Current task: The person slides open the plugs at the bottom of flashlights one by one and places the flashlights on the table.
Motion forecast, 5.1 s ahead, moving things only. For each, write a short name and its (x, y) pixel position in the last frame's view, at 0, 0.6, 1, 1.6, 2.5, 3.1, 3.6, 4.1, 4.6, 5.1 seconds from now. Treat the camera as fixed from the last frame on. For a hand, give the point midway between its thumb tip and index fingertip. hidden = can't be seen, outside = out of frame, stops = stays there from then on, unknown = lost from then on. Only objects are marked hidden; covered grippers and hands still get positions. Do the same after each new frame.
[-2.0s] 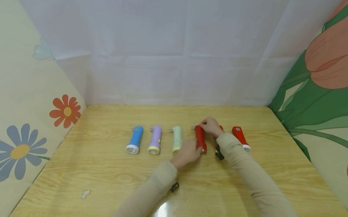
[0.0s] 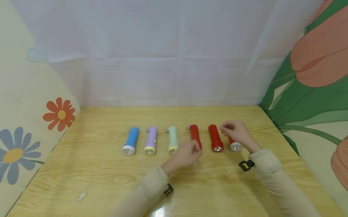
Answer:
glossy red flashlight: (215, 138) (215, 138) (215, 138) (215, 138) (213, 131) (214, 133) (215, 134) (214, 132) (213, 132) (213, 129)
left hand: (203, 154) (210, 154) (217, 150) (220, 147) (220, 148) (220, 146) stops
right hand: (223, 129) (227, 132) (225, 125) (222, 120) (218, 121) (215, 123) (215, 125) (214, 127) (214, 127) (215, 124)

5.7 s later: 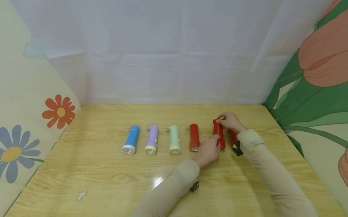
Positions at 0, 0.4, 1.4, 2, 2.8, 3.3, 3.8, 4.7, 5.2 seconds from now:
right hand: (219, 121) (220, 119) (222, 117) (223, 118) (224, 120) (224, 121) (226, 123) (228, 127) (229, 128)

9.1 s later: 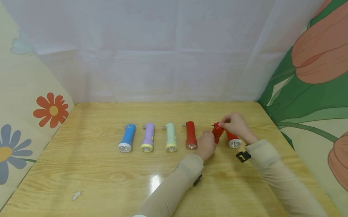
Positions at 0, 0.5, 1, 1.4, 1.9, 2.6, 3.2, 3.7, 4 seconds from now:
right hand: (223, 125) (222, 126) (221, 126) (220, 125) (219, 127) (220, 127) (220, 121) (219, 118) (217, 116)

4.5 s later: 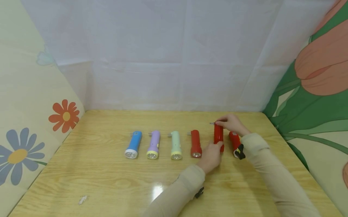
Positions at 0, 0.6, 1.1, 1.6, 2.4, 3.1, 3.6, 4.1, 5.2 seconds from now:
glossy red flashlight: (219, 137) (218, 139) (217, 141) (216, 141) (215, 140) (215, 144) stops
left hand: (224, 149) (223, 151) (223, 153) (223, 154) (227, 151) (239, 157) (244, 154) stops
right hand: (219, 123) (217, 127) (215, 131) (213, 132) (222, 127) (236, 126) (237, 128) (234, 131) (236, 134)

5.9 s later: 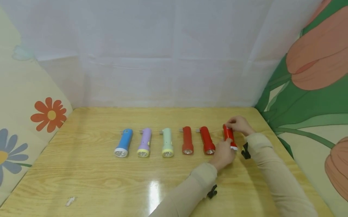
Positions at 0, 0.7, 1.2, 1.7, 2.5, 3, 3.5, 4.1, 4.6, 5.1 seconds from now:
right hand: (229, 126) (231, 121) (233, 121) (235, 122) (238, 127) (240, 130) (241, 134) (245, 131) (243, 131) (243, 133)

